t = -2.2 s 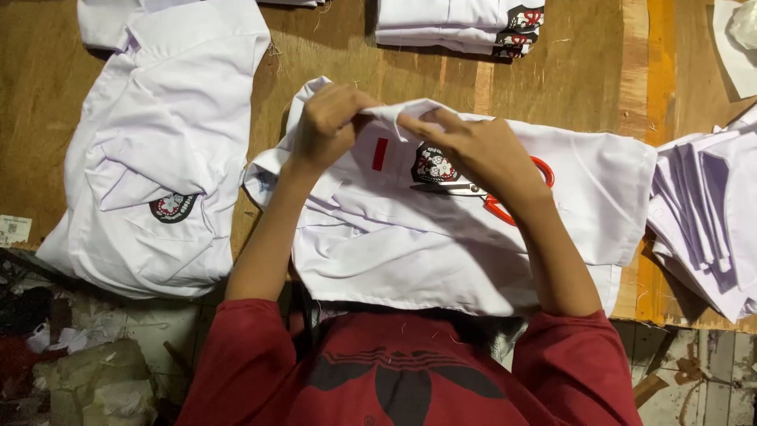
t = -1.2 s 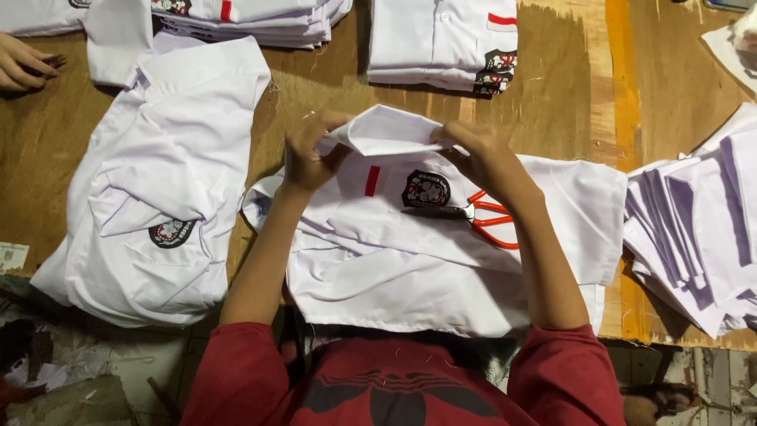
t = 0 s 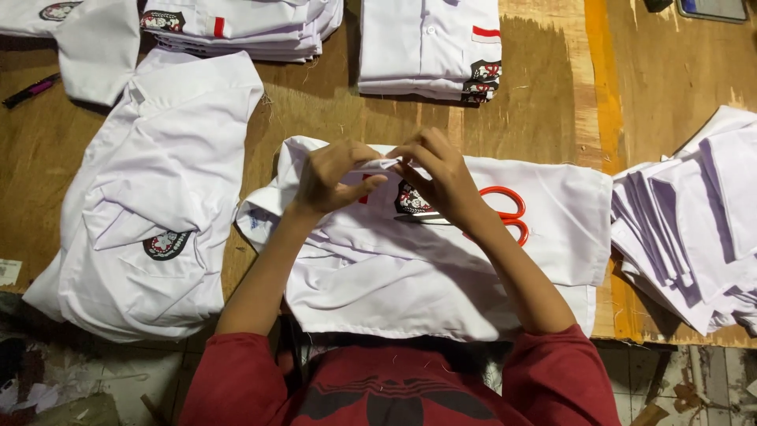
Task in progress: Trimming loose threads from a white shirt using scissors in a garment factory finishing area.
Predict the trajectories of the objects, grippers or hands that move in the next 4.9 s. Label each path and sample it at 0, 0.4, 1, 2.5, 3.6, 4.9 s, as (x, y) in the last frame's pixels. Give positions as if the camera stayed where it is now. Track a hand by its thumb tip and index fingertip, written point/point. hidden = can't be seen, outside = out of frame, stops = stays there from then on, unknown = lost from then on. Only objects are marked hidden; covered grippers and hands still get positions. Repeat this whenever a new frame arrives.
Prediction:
red-handled scissors: (459, 219) (459, 219) (459, 219) (459, 219) (459, 219) (511, 144)
left hand: (385, 177)/(379, 163) (346, 138)/(342, 135) (304, 130)/(302, 114) (388, 187)/(399, 162) (445, 134)/(479, 103) (328, 115)/(309, 111)
right hand: (394, 164)/(390, 155) (424, 151)/(418, 146) (412, 87)/(408, 80) (471, 184)/(463, 175) (481, 234)/(481, 208) (516, 162)/(530, 149)

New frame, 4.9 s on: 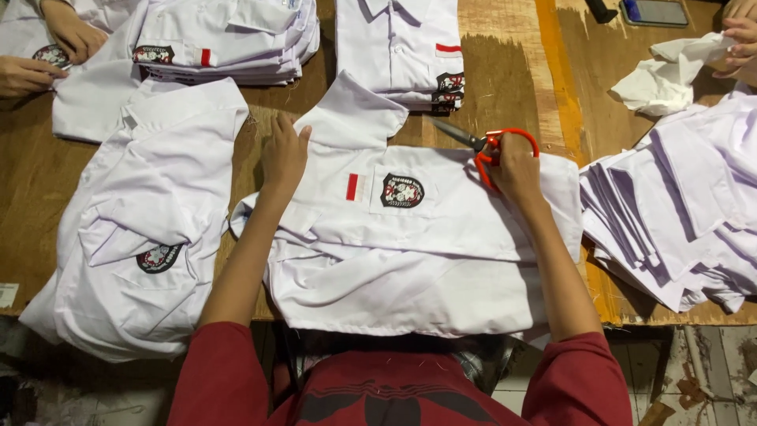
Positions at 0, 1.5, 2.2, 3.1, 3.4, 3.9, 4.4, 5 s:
red-handled scissors: (480, 144) (480, 158) (482, 159) (483, 187) (504, 194) (496, 216) (496, 233) (501, 236)
left hand: (309, 127)/(292, 124) (415, 163)/(413, 146) (396, 152)/(420, 137) (383, 245)/(377, 239) (426, 221)/(423, 212) (427, 213)/(421, 209) (427, 220)/(423, 217) (431, 223)/(423, 217)
right hand: (489, 161)/(499, 148) (476, 176)/(494, 158) (479, 176)/(494, 163) (487, 204)/(501, 181) (500, 214)/(520, 196) (501, 241)/(513, 211) (506, 254)/(515, 226) (513, 259)/(523, 229)

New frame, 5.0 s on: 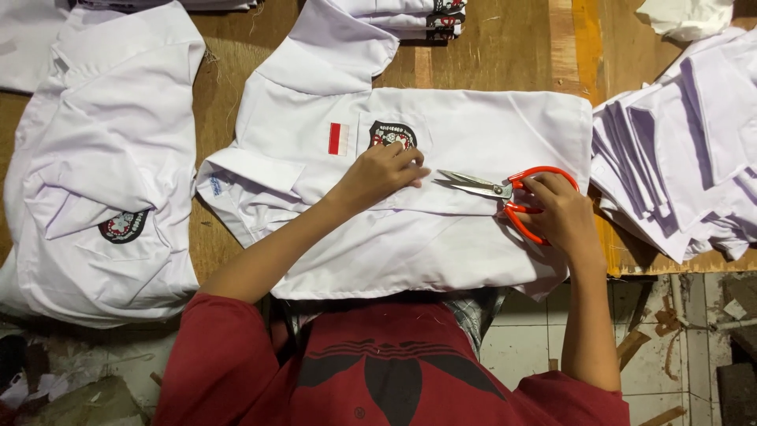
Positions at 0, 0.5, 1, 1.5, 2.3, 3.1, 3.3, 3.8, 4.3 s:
red-handled scissors: (500, 191) (501, 192) (485, 191) (476, 189) (499, 180) (512, 188) stops
left hand: (424, 180)/(415, 173) (423, 174)/(410, 168) (417, 164)/(410, 163) (417, 165)/(410, 167) (408, 148)/(409, 152) (426, 123)/(437, 113) (434, 187)/(433, 181) (441, 180)/(431, 171) (416, 63)/(409, 68)
right hand: (511, 214)/(524, 182) (513, 216)/(523, 183) (493, 214)/(504, 185) (494, 213)/(499, 184) (510, 203)/(520, 181) (516, 208)/(530, 187) stops

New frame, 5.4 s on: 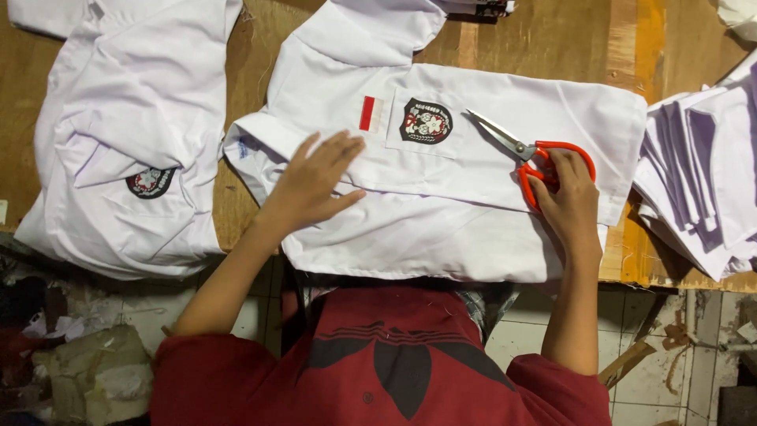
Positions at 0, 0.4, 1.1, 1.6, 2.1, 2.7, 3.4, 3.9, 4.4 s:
red-handled scissors: (524, 151) (525, 153) (524, 153) (431, 157) (394, 133) (390, 132) (390, 132) (390, 132) (402, 132)
left hand: (366, 198)/(364, 145) (333, 191)/(322, 140) (312, 186)/(305, 185) (321, 184)/(314, 179) (296, 178)/(294, 161) (296, 172)/(310, 140) (315, 186)/(302, 177) (309, 179)/(304, 178) (311, 175)/(304, 180)
right hand: (526, 176)/(546, 152) (531, 176)/(547, 153) (533, 178)/(547, 152) (457, 178)/(455, 143) (407, 157)/(383, 134) (320, 176)/(318, 176) (319, 172)/(321, 172) (324, 164)/(323, 162) (446, 155)/(440, 117)

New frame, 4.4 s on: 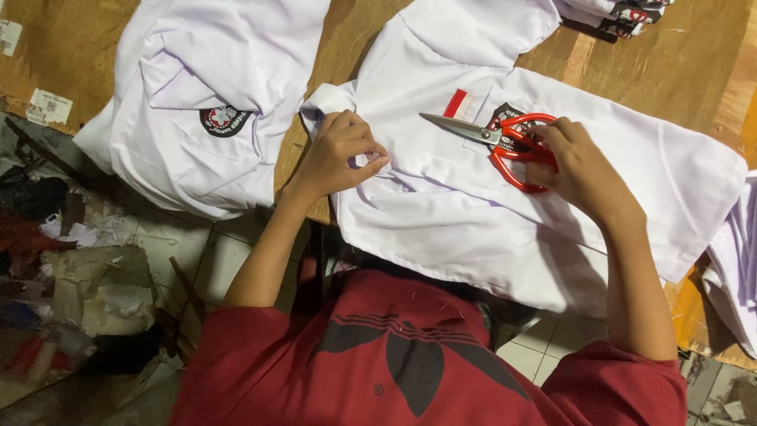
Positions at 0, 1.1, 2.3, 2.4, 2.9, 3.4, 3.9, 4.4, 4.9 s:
white shirt with badge: (490, 167) (490, 167) (516, 143) (511, 144) stops
red-handled scissors: (488, 136) (599, 124) (528, 143) (528, 145) (537, 137) (475, 199) (477, 202) (468, 201) (473, 210)
left hand: (388, 157)/(379, 161) (419, 72)/(401, 44) (411, 119)/(391, 133) (395, 131)/(388, 134) (399, 164)/(393, 155) (403, 155)/(401, 142) (406, 154)/(401, 148) stops
right hand: (527, 172)/(532, 131) (600, 145)/(628, 135) (533, 176)/(546, 148) (533, 176)/(547, 150) (533, 167)/(556, 142) (481, 226)/(499, 201) (480, 234)/(502, 199) (477, 233)/(493, 198) (473, 242)/(495, 204)

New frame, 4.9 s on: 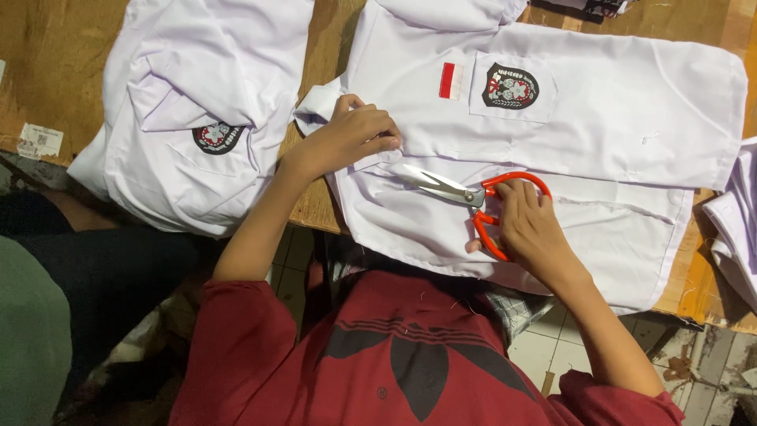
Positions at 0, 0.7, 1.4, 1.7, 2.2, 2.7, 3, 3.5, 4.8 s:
red-handled scissors: (473, 198) (457, 184) (455, 179) (455, 183) (525, 174) (511, 180) (507, 180) (505, 176) (485, 186)
left hand: (401, 145)/(393, 143) (404, 142)/(399, 142) (403, 142)/(395, 142) (403, 133)/(398, 137) (445, 113)/(435, 119) (455, 115)/(453, 117) (456, 111)/(451, 111) (455, 113)/(452, 113) (334, 25)/(336, 28)
right hand: (476, 230)/(495, 189) (469, 218)/(485, 181) (468, 208)/(481, 176) (470, 211)/(484, 179) (537, 202)/(563, 177) (524, 218)/(537, 175) (519, 215)/(531, 175) (521, 209)/(525, 174) (516, 211)/(512, 174)

